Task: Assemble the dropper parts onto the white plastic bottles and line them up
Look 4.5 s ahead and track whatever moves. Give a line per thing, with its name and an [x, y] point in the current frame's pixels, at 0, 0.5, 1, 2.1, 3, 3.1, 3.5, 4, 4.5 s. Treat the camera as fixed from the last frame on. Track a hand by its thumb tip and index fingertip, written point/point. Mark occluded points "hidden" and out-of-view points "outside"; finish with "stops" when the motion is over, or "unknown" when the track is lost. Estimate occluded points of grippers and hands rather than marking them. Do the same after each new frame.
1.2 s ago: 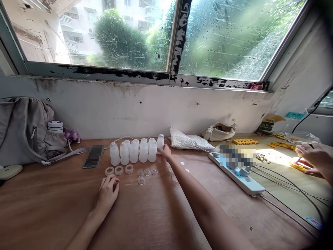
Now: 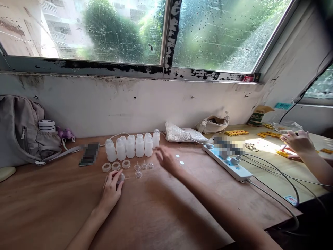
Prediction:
white screw collar ring: [120, 178] [134, 175] [137, 177] [139, 181] [138, 183] [138, 182] [139, 182] [138, 182] [139, 179]
clear silicone dropper tip: [138, 174] [141, 173] [139, 178] [139, 180] [138, 182] [138, 181] [139, 181] stops
left hand: [121, 180]/[123, 171] [135, 179]/[134, 170] [140, 181]/[137, 171] [137, 179]/[137, 175] [139, 182]/[138, 183] [138, 180]/[137, 182] [136, 181]/[135, 182] [137, 181]/[136, 182] [140, 182]/[138, 178]
right hand: [156, 154]/[153, 149] [144, 175]/[143, 169] [145, 180]/[136, 172] [142, 179]/[139, 177] [142, 183]/[139, 182] [142, 181]/[139, 178] [139, 183]/[139, 181] [140, 181]/[140, 181] [141, 181]/[141, 179]

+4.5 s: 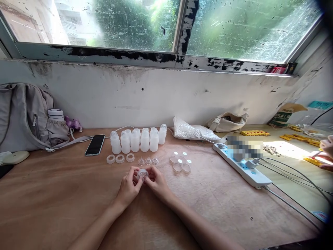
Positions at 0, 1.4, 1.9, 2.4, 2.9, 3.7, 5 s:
white plastic bottle: [153, 131] [153, 131] [153, 131] [153, 131] [153, 131] [154, 132] [148, 171]
white screw collar ring: [142, 174] [142, 177] [142, 176] [141, 177] [137, 171] [132, 168] [131, 166]
clear silicone dropper tip: [142, 174] [142, 176] [142, 174] [141, 176] [137, 169] [132, 167] [131, 166]
left hand: [143, 178]/[142, 173] [141, 178]/[141, 178] [140, 177]/[140, 176] [138, 179]/[141, 171] [138, 174]/[140, 166] [133, 170]/[134, 165] [127, 164]/[131, 164]
right hand: [144, 176]/[144, 174] [145, 178]/[146, 179] [144, 178]/[143, 176] [144, 174]/[144, 172] [155, 144]/[151, 142] [151, 134]/[151, 129] [145, 182]/[146, 166]

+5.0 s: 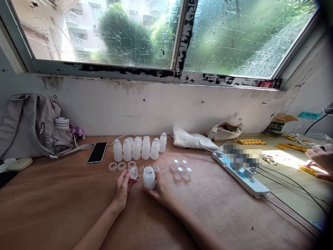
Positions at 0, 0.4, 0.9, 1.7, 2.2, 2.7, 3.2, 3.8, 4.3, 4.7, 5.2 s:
white screw collar ring: [134, 173] [135, 173] [137, 174] [138, 174] [137, 175] [138, 175] [138, 175] [137, 176] [137, 174] [136, 177] [132, 183]
clear silicone dropper tip: [133, 173] [131, 173] [132, 173] [133, 174] [132, 174] [133, 175] [133, 174] [132, 175] [133, 173] [131, 177] [127, 183]
left hand: [130, 171]/[133, 172] [132, 172]/[133, 171] [133, 173]/[134, 169] [135, 175]/[136, 169] [133, 174]/[131, 164] [133, 173]/[130, 166] [134, 174]/[132, 167] [133, 172]/[135, 172] [132, 172]/[132, 166] [132, 176]/[129, 167] [128, 174]/[127, 166]
right hand: [146, 189]/[148, 174] [152, 184]/[152, 173] [152, 183]/[155, 171] [153, 181]/[155, 174] [152, 182]/[154, 174] [151, 183]/[154, 173] [154, 182]/[156, 171] [153, 185]/[155, 173] [152, 182]/[154, 174] [150, 185]/[152, 175] [147, 191]/[149, 178]

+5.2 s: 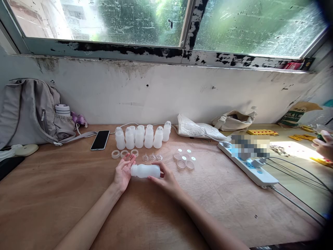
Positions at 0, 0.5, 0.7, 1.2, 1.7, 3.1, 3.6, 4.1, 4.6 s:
white plastic bottle: [148, 171] [152, 167] [151, 167] [144, 179] [142, 188] [139, 167] [139, 167] [139, 171] [143, 181]
white screw collar ring: [134, 170] [139, 163] [138, 164] [131, 169] [132, 174] [148, 157] [149, 161] [151, 168] [159, 181]
clear silicone dropper tip: [130, 170] [134, 162] [134, 163] [126, 166] [129, 169] [152, 154] [154, 159] [157, 168] [166, 181]
clear plastic cap: [181, 164] [181, 164] [181, 164] [181, 164] [181, 164] [169, 167] [164, 159] [158, 168] [167, 182]
left hand: [130, 162]/[129, 154] [135, 161]/[133, 155] [135, 160]/[135, 155] [139, 165]/[139, 165] [142, 171]/[140, 172] [139, 162]/[141, 161] [138, 162]/[139, 163] [141, 166]/[140, 166] [145, 171]/[144, 178]
right hand: [150, 178]/[152, 166] [153, 173]/[156, 161] [152, 173]/[156, 162] [145, 187]/[145, 172] [137, 201]/[139, 187] [175, 155]/[172, 152] [170, 155]/[169, 154] [162, 162]/[160, 163] [163, 160]/[156, 174]

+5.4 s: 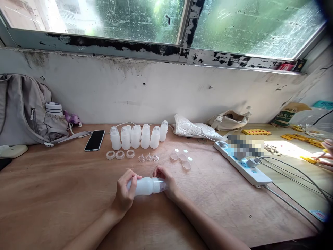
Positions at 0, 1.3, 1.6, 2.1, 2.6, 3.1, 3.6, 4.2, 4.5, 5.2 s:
white plastic bottle: [142, 186] [155, 125] stops
white screw collar ring: [156, 185] [156, 120] [156, 122] stops
clear plastic cap: [163, 185] [158, 116] [156, 121] stops
white screw collar ring: [130, 154] [130, 154] [130, 154] [130, 154] [130, 154] [132, 155] [144, 165] [141, 172] [143, 172] [145, 170]
clear silicone dropper tip: [156, 158] [156, 158] [156, 158] [156, 158] [156, 158] [158, 157] [150, 162] [147, 168] stops
left hand: [137, 177]/[142, 182] [136, 171]/[137, 165] [134, 169]/[135, 163] [134, 170]/[135, 163] [133, 168]/[134, 160] [133, 159]/[133, 157] [146, 170]/[143, 157] [148, 175]/[146, 163] [148, 175]/[148, 162] [143, 172]/[143, 169]
right hand: [158, 165]/[157, 177] [156, 117]/[155, 115] [154, 123]/[154, 121] [164, 121]/[160, 121] [159, 160]/[157, 157] [161, 161]/[157, 156] [152, 166]/[150, 160] [150, 167]/[150, 162] [149, 168]/[147, 167] [148, 171]/[147, 167]

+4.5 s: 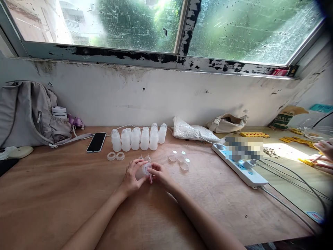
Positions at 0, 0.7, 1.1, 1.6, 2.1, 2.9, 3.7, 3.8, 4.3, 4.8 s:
left hand: [147, 175]/[147, 163] [142, 173]/[142, 169] [143, 174]/[144, 168] [144, 173]/[144, 168] [145, 171]/[144, 173] [145, 171]/[143, 174] [143, 173]/[145, 170] [143, 173]/[144, 171] [141, 172]/[141, 169] [143, 175]/[145, 164]

